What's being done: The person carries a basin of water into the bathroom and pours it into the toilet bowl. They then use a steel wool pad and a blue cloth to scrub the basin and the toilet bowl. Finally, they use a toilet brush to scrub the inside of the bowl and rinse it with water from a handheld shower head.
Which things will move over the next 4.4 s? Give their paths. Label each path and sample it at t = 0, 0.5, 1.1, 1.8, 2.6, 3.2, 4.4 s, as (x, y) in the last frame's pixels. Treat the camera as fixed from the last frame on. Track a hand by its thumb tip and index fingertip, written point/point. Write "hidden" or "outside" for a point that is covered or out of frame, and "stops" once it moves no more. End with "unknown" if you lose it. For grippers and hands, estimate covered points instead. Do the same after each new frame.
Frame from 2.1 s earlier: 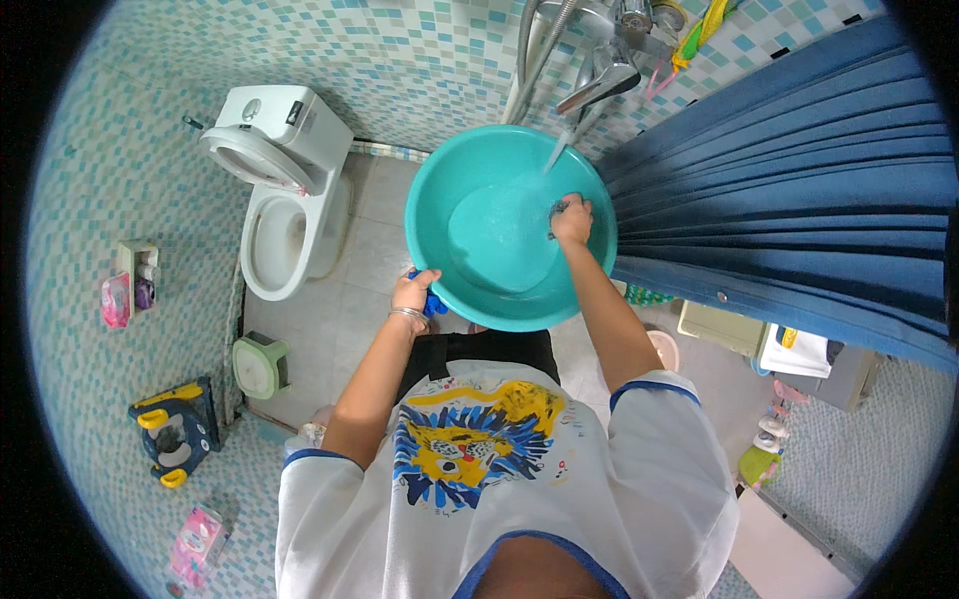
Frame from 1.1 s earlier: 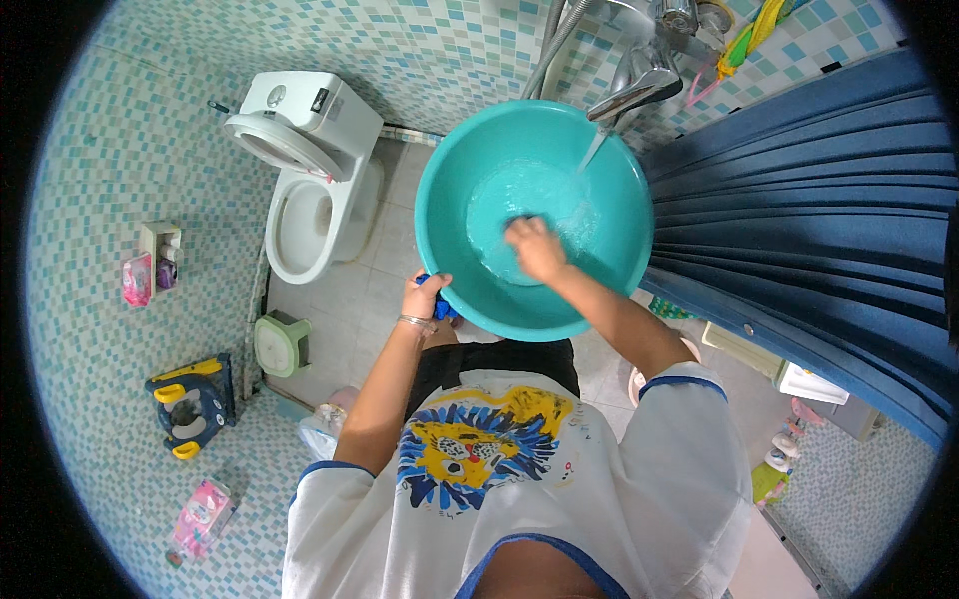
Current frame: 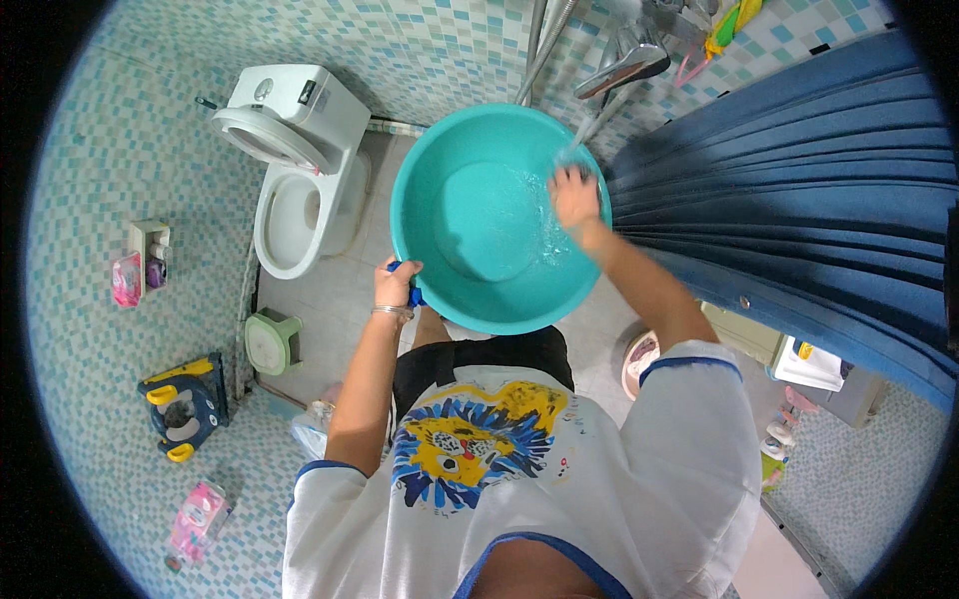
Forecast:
teal plastic basin: (499, 219) (498, 213) (527, 219) (526, 228) (495, 235) (426, 224) (223, 251)
steel wool pad: (566, 174) (485, 292) (436, 181) (539, 129) (588, 218) (577, 220) (488, 252)
blue cloth: (412, 292) (420, 293) (437, 306) (429, 310) (411, 292) (350, 331) (213, 254)
left hand: (416, 263)/(419, 261) (422, 264)/(422, 264) (446, 279)/(447, 276) (440, 283)/(442, 275) (419, 268)/(421, 268) (344, 303)/(350, 290) (215, 253)/(214, 257)
right hand: (559, 202)/(555, 192) (494, 294)/(481, 290) (455, 194)/(443, 181) (535, 134)/(538, 118) (580, 244)/(576, 236) (581, 207)/(579, 201) (494, 239)/(496, 229)

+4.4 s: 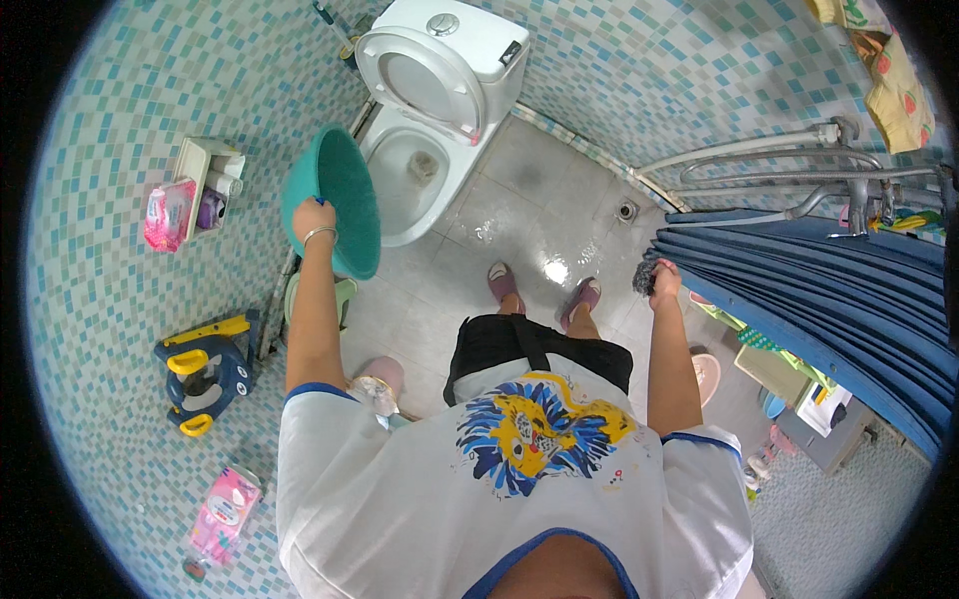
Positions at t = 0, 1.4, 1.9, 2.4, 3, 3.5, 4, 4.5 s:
teal plastic basin: (336, 202) (687, 256) (705, 262) (726, 268) (728, 262) (732, 253) (741, 258) (735, 260)
steel wool pad: (646, 277) (744, 284) (752, 306) (738, 329) (742, 329) (745, 333) stops
blue cloth: (319, 202) (603, 287) (591, 231) (758, 219) (751, 217) (705, 211) (715, 242) (701, 239)
left hand: (325, 203)/(318, 207) (617, 265)/(613, 259) (608, 230)/(591, 236) (760, 205)/(754, 201) (757, 213)/(747, 207) (708, 236)/(709, 218) (701, 244)/(708, 219) (691, 252)/(692, 230)
right hand: (656, 268)/(657, 259) (748, 258)/(744, 263) (756, 276)/(749, 281) (750, 304)/(744, 307) (754, 305)/(751, 311) (760, 311)/(755, 309) stops

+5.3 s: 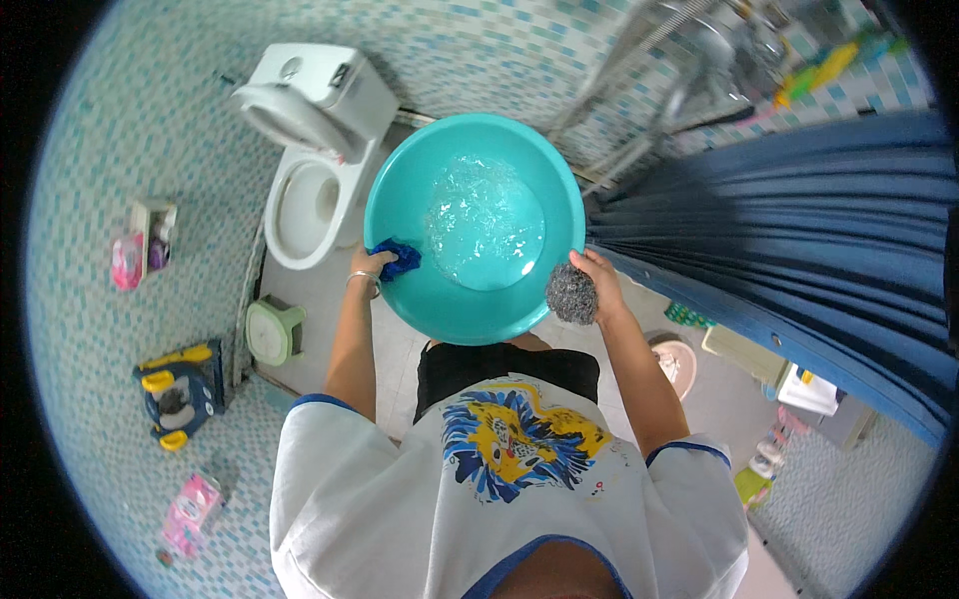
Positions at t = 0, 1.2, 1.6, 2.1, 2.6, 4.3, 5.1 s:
teal plastic basin: (475, 228) (218, 232) (261, 231) (496, 221) (539, 225) (227, 218) (515, 213)
steel wool pad: (571, 294) (476, 244) (513, 238) (611, 246) (619, 290) (485, 252) (602, 290)
blue cloth: (397, 258) hidden (240, 234) (445, 256) (501, 247) hidden (450, 243)
left hand: (392, 254)/(379, 243) (209, 210)/(206, 207) (224, 226)/(217, 228) (423, 248)/(421, 246) (489, 241)/(483, 241) (239, 192)/(238, 190) (437, 235)/(434, 229)
right hand: (572, 253)/(564, 256) (482, 216)/(473, 222) (529, 213)/(519, 217) (634, 230)/(621, 225) (640, 273)/(629, 269) (498, 228)/(488, 229) (614, 255)/(604, 261)

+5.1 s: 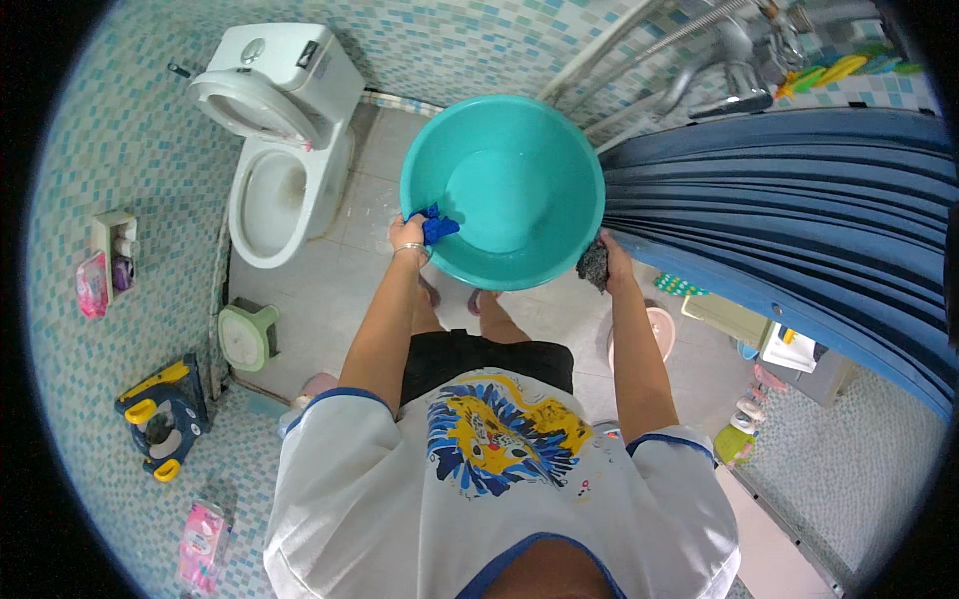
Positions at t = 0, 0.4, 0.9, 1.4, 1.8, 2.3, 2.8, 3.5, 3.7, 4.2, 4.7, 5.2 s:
teal plastic basin: (502, 192) (546, 188) (492, 181) (406, 190) (321, 226) (222, 220) (234, 244) (514, 207) (512, 204) (494, 207) stops
steel wool pad: (593, 265) (623, 275) (599, 268) (545, 260) (497, 252) (489, 255) (524, 279) (573, 275) (560, 264) (534, 258) (498, 196) (498, 196)
blue cloth: (436, 226) (474, 224) (422, 227) (383, 266) (310, 299) (265, 276) (218, 250) (489, 228) (497, 223) (470, 239) (485, 240) (479, 201)
left hand: (422, 219)/(418, 213) (470, 215)/(467, 207) (417, 223)/(410, 215) (352, 265)/(358, 255) (278, 299)/(281, 292) (190, 217)/(187, 219) (200, 243)/(193, 246) (481, 216)/(472, 216) (487, 214)/(478, 211) (467, 228)/(463, 222) (484, 229)/(479, 222) (491, 236)/(471, 232)
right hand: (604, 229)/(594, 236) (625, 242)/(624, 249) (601, 240)/(599, 242) (536, 231)/(535, 233) (475, 222)/(477, 223) (472, 222)/(473, 224) (519, 249)/(518, 250) (581, 249)/(580, 250) (571, 241)/(571, 241) (544, 233)/(544, 234) (538, 240)/(550, 242) (609, 181)/(593, 178)

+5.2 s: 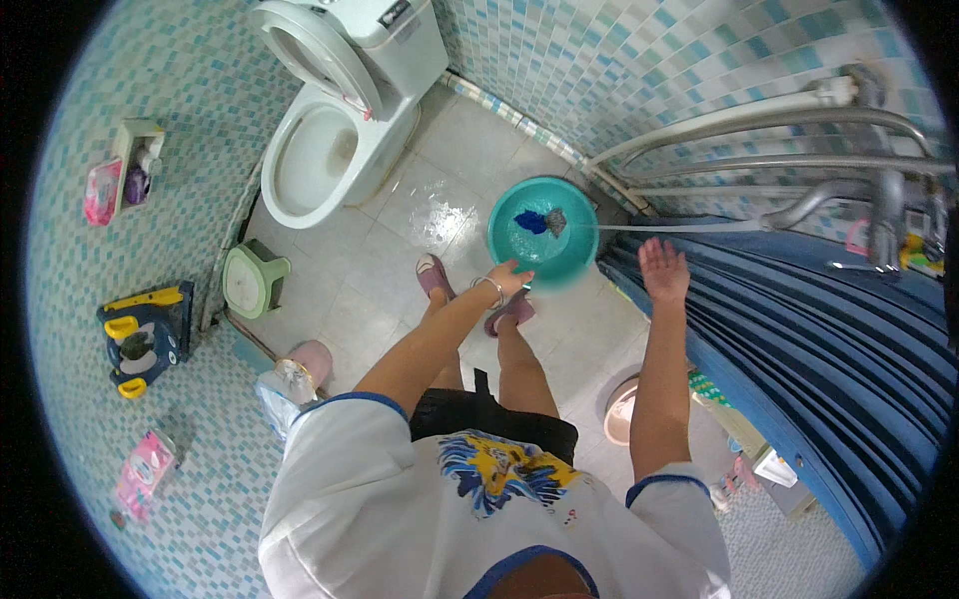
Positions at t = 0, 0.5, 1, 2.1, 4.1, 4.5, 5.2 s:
toilet brush: outside outside outside outside (247, 8) (294, 159) (323, 115)
left hand: (537, 273)/(517, 259) (695, 198)/(699, 203) (654, 244)/(636, 236) (284, 243)/(278, 224) unknown
right hand: (679, 254)/(663, 245) (694, 201)/(688, 205) (698, 189)/(686, 190) (301, 64)/(308, 51) (240, 8)/(252, 2) (288, 176)/(299, 167) (319, 160)/(317, 138)

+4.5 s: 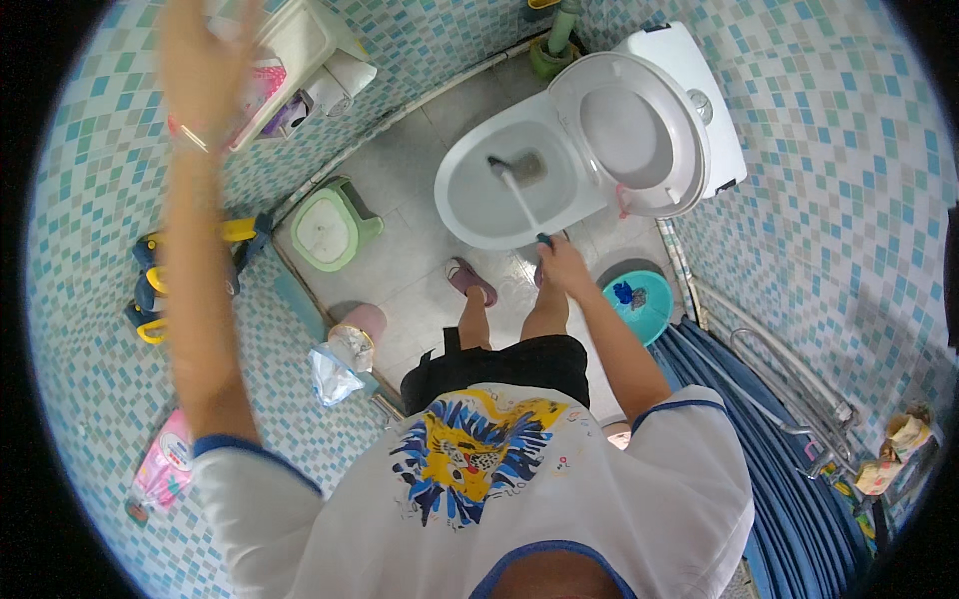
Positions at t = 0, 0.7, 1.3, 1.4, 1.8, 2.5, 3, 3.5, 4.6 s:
toilet brush: (520, 198) (538, 144) (560, 224) (569, 230) (581, 237) (599, 240) (586, 242) stops
left hand: (310, 45)/(279, 7) (427, 317)/(417, 296) (647, 140)/(660, 113) (690, 123)/(702, 109) (681, 122)/(673, 108) (719, 138)/(681, 111) (703, 124)/(671, 102) (704, 124)/(670, 102) (713, 133)/(680, 110)
right hand: (542, 243)/(548, 233) (534, 203)/(537, 177) (563, 267)/(565, 254) (572, 275)/(574, 260) (576, 282)/(577, 265) (591, 285)/(593, 267) (579, 287)/(581, 271) stops

